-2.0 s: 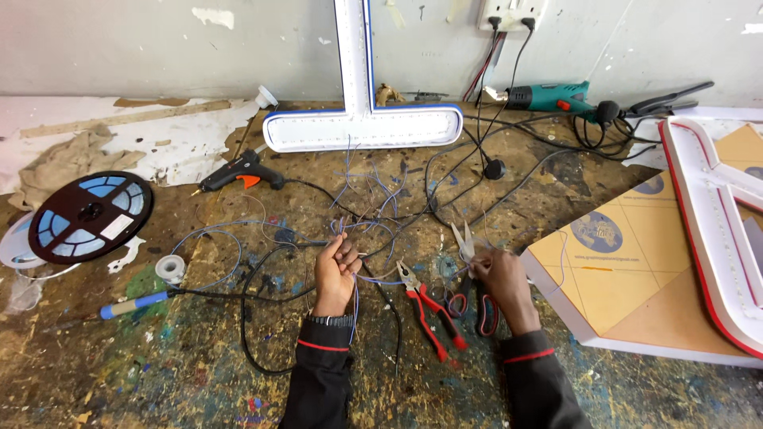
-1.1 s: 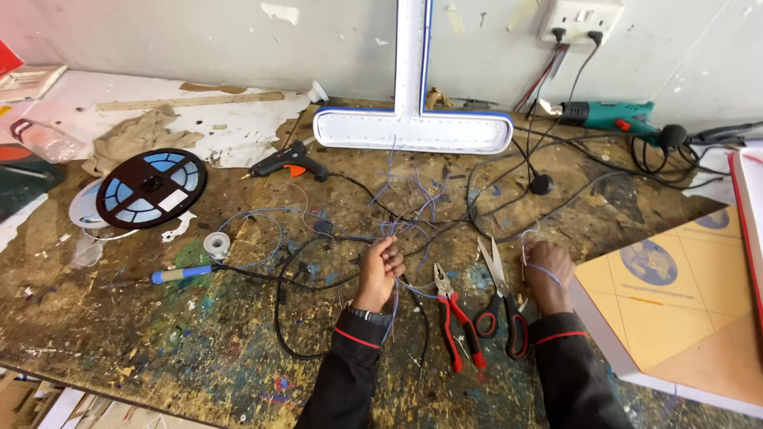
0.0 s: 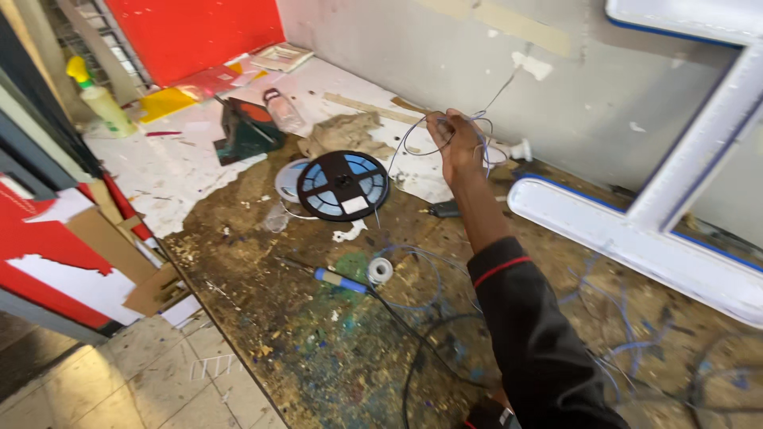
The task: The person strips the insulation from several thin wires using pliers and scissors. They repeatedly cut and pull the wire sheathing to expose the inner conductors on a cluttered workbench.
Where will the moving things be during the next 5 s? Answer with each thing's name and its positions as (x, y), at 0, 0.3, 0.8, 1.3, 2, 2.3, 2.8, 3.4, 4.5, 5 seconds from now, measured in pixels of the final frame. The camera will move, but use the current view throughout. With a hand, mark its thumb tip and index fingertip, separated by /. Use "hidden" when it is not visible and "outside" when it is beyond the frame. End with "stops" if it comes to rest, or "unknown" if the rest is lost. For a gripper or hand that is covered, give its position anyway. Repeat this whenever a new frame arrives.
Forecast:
loose tangle of blue and white wire: (447, 137) (400, 173) (419, 187) stops
bunch of thin blue wires: (558, 422) (546, 404) (529, 376) outside outside stops
bunch of thin pale brown wires: hidden hidden hidden outside outside outside outside (626, 409) outside outside
left hand: (535, 345)/(535, 333) (544, 376)/(541, 351) (515, 324)/(516, 332) (509, 360)/(523, 376) outside outside outside outside/(653, 425) outside outside
right hand: (450, 114)/(446, 111) (394, 184)/(404, 184) (536, 334)/(542, 328) outside outside outside outside outside outside outside

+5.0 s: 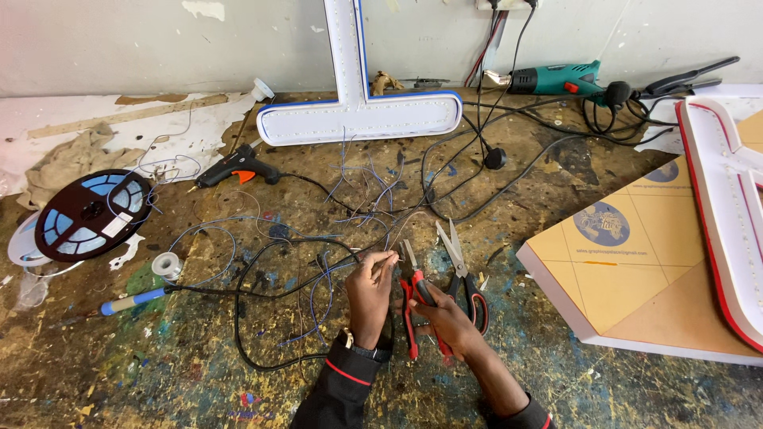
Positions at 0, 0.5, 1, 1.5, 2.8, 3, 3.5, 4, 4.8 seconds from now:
red-handled pliers: (418, 292) (419, 287) (408, 250) (454, 180) (421, 270) (417, 276) (414, 286) (420, 280) (428, 268)
bunch of thin pale brown wires: (391, 238) (395, 236) (378, 230) (350, 231) (369, 250) (358, 226) (391, 242) (399, 249) (404, 256)
left hand: (392, 264)/(391, 254) (396, 260)/(397, 253) (362, 237)/(379, 213) (349, 242)/(358, 214) (347, 224)/(363, 225) (353, 228)/(367, 233) (391, 250)/(395, 243) (399, 257)/(402, 256) (400, 261)/(418, 268)
right hand: (409, 302)/(402, 290) (406, 301)/(405, 293) (392, 264)/(415, 265) (436, 192)/(454, 193) (405, 271)/(406, 274) (403, 279)/(405, 285) (401, 287)/(401, 294) (412, 274)/(412, 292) (407, 270)/(427, 282)

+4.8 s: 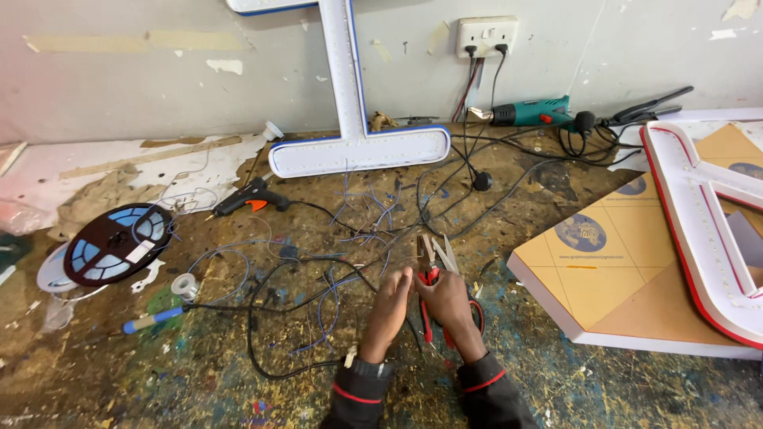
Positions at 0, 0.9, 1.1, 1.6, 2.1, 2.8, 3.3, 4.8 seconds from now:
red-handled pliers: (430, 279) (427, 234) (415, 235) (492, 283) (475, 292) stops
bunch of thin pale brown wires: (408, 265) (390, 228) (382, 233) (355, 251) (374, 256) (401, 258) (427, 271) (411, 278)
left hand: (404, 268)/(421, 277) (379, 229)/(384, 215) (363, 242)/(373, 224) (347, 253)/(356, 256) (378, 261)/(384, 271) (394, 265)/(396, 276) (413, 275)/(421, 290) (407, 284)/(406, 284)
right hand: (411, 282)/(430, 294) (422, 239)/(434, 243) (408, 244)/(425, 242) (479, 282)/(496, 284) (434, 253)/(443, 247) (442, 257)/(441, 251) (460, 254)/(452, 256) (423, 284)/(417, 290)

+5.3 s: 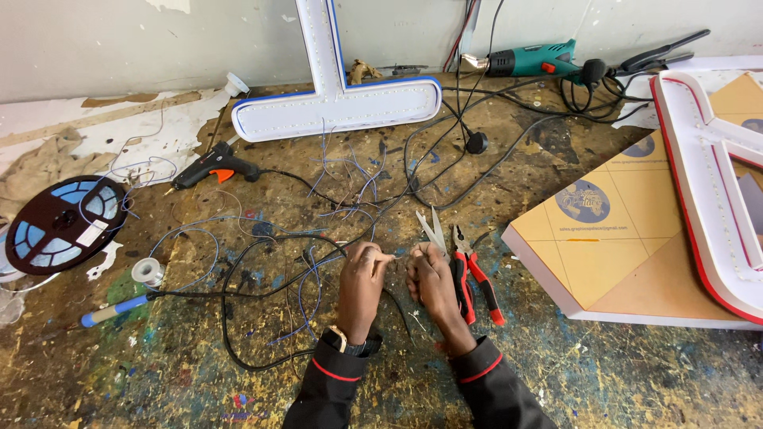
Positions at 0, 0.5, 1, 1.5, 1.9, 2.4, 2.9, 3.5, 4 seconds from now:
red-handled pliers: (470, 272) (470, 272) (470, 272) (470, 272) (470, 272) (467, 254) (397, 271) stops
bunch of thin blue wires: (312, 265) (312, 265) (312, 265) (356, 240) (373, 240) (376, 237) (354, 240) (358, 242) (360, 244)
bunch of thin pale brown wires: (401, 254) (396, 259) (495, 232) (492, 232) (472, 224) stops
left hand: (389, 259)/(384, 264) (390, 260)/(385, 268) (369, 248)/(369, 242) (369, 248)/(362, 247) (377, 241)/(380, 238) (375, 244)/(389, 236) (368, 238)/(370, 237) (375, 245)/(375, 239) (381, 246)/(380, 240)
right hand: (418, 254)/(412, 255) (403, 259)/(398, 268) (516, 223)/(510, 221) (495, 241)/(495, 244) (459, 249)/(474, 263) (455, 265)/(474, 273) (379, 287)/(383, 284) (387, 279)/(388, 281) (392, 279)/(390, 279)

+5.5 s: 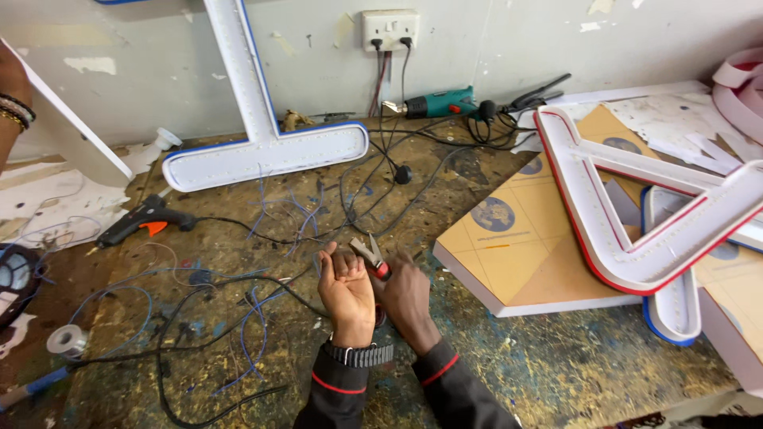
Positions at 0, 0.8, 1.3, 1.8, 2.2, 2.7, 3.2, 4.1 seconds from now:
red-handled pliers: (380, 269) (462, 244) (420, 269) (405, 283) (396, 292) (399, 288) (381, 301) (377, 300)
bunch of thin blue wires: (328, 244) (442, 244) (348, 247) (346, 262) (337, 262) (339, 258) (352, 251) (328, 257)
left hand: (322, 254)/(334, 245) (411, 230)/(427, 223) (340, 247)/(350, 245) (344, 264)/(350, 258) (346, 267)/(349, 263) (345, 265)/(346, 261) (356, 262)/(361, 257) (338, 257)/(340, 254)
right hand: (366, 275)/(383, 276) (447, 248)/(462, 251) (410, 262)/(410, 277) (396, 277)/(397, 285) (384, 287)/(383, 290) (386, 285)/(384, 286) (369, 305)/(368, 303) (368, 301)/(366, 304)

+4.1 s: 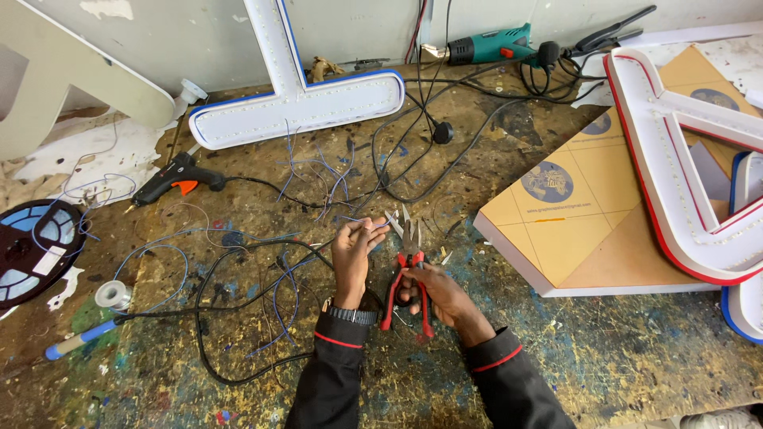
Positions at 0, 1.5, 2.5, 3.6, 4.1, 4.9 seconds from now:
red-handled pliers: (409, 269) (413, 269) (383, 166) (384, 264) (382, 267) (387, 256)
bunch of thin blue wires: (358, 223) (394, 228) (335, 178) (341, 217) (343, 202) (344, 211)
left hand: (368, 222)/(371, 220) (405, 239)/(402, 233) (335, 180)/(334, 173) (326, 215)/(329, 209) (348, 218)/(350, 210) (348, 223)/(364, 218)
right hand: (399, 269)/(397, 272) (408, 270)/(407, 289) (383, 183)/(392, 184) (370, 268)/(371, 273) (369, 272)/(364, 270) (371, 260)/(392, 269)

